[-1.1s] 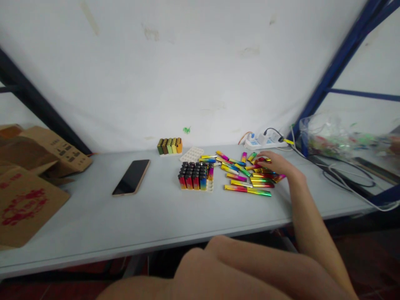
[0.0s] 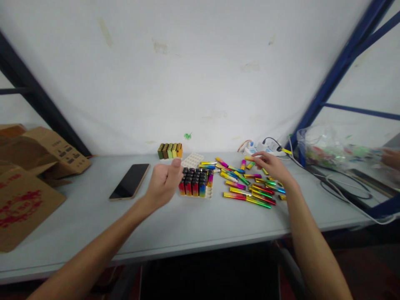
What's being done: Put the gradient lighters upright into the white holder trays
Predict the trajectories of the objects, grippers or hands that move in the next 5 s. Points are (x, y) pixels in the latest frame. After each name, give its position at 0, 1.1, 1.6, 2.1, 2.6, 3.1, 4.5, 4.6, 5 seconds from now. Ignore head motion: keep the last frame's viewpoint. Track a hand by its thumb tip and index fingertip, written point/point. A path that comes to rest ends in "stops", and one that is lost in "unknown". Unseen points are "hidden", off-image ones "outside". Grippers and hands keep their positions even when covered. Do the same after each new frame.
red-gold gradient lighter: hidden hidden hidden hidden hidden (242, 167) (222, 167) (222, 168) (222, 171)
right hand: (253, 158)/(252, 158) (246, 164)/(246, 165) (246, 164)/(247, 166) (246, 165)/(247, 167) (246, 164)/(246, 167) (244, 163)/(244, 165) (217, 172)/(221, 174) (216, 173)/(219, 174) (218, 170)/(220, 170)

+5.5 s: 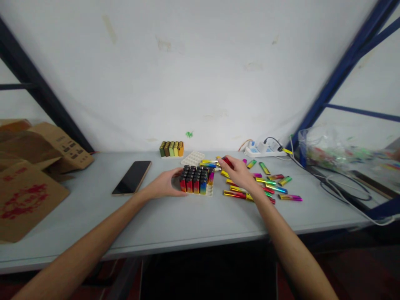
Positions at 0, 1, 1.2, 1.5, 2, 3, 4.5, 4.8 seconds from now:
red-gold gradient lighter: (228, 163) (223, 164) (216, 176) (213, 178) stops
blue-gold gradient lighter: hidden hidden hidden hidden hidden (233, 172) (232, 154) (239, 157)
left hand: (188, 195)/(188, 171) (189, 195)/(189, 178) stops
right hand: (218, 161)/(228, 170) (217, 165)/(221, 171) (215, 171)/(222, 178) (215, 175)/(221, 179) (211, 181)/(213, 180) (226, 178)/(230, 176) (228, 155)/(227, 160) (231, 154)/(238, 167)

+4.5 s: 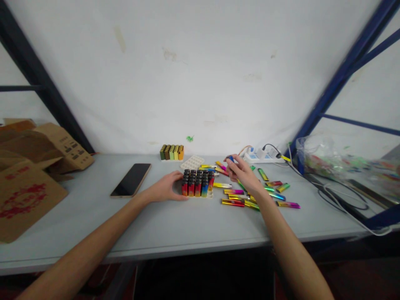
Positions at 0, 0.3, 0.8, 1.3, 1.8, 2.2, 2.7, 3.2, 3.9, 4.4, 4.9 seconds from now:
blue-gold gradient lighter: (231, 159) (238, 163) (228, 165) (212, 186) (212, 183) (211, 183) (211, 184) (211, 184) (211, 184) (211, 184) hidden
green-gold gradient lighter: (252, 168) (252, 168) (252, 168) (252, 168) (252, 168) (252, 168) (249, 170) (250, 154) (231, 166) (225, 161) (212, 185)
right hand: (227, 161)/(226, 165) (230, 160)/(237, 172) (223, 163)/(222, 170) (213, 182)/(220, 187) (213, 185)/(219, 190) (209, 191)/(215, 192) (251, 165)/(257, 165) (248, 155)/(245, 155) (223, 163)/(230, 174) (219, 162)/(219, 170) (211, 182)/(222, 185)

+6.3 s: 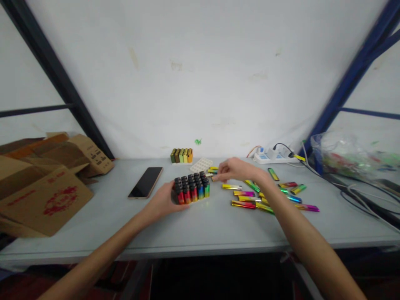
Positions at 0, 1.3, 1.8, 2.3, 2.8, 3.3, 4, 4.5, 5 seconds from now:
white holder tray filled with gradient lighters: (192, 189) (196, 164) stops
white perforated holder tray: (201, 165) (232, 160) (211, 169) (187, 191) (200, 193) (215, 189) (218, 190) stops
gold-silver gradient lighter: hidden (215, 187) (215, 187) (213, 188) (235, 153) (242, 166) (238, 171) (236, 172) (204, 178)
left hand: (189, 204)/(184, 186) (197, 175)/(189, 163) (204, 169)/(202, 164) (184, 193)/(183, 184) (189, 205)/(190, 181) (205, 203)/(204, 181) (209, 204)/(205, 186) stops
right hand: (212, 180)/(219, 181) (226, 170)/(226, 152) (202, 182)/(213, 152) (217, 190)/(211, 188) (235, 154)/(233, 153) (239, 161)/(242, 171) (235, 163)/(241, 176) (234, 165)/(233, 180) (202, 173)/(207, 175)

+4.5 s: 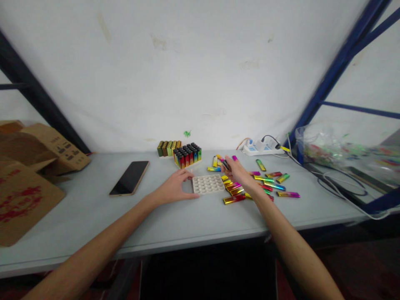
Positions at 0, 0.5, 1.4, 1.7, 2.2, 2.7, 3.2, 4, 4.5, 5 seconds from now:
gold-silver gradient lighter: (226, 165) (194, 171) stops
gold-silver gradient lighter: hidden hidden (228, 177) (227, 174) (220, 156) (218, 166) (227, 163) (205, 172) (194, 176) (194, 176)
right hand: (225, 157)/(223, 172) (192, 166)/(197, 168) (230, 172)/(227, 170) (230, 178)/(228, 177) (221, 157)/(220, 155) (214, 164)/(214, 172) (225, 155)/(229, 168) (204, 167)/(207, 167) (193, 174)/(198, 175) (221, 164)/(222, 165)

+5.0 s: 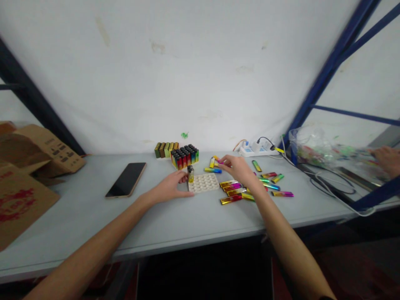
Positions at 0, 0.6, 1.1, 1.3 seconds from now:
gold-silver gradient lighter: (227, 183) (226, 178) (223, 163) (221, 166)
right hand: (218, 165)/(219, 166) (232, 180)/(231, 177) (224, 156)/(223, 158) (218, 156)/(218, 158)

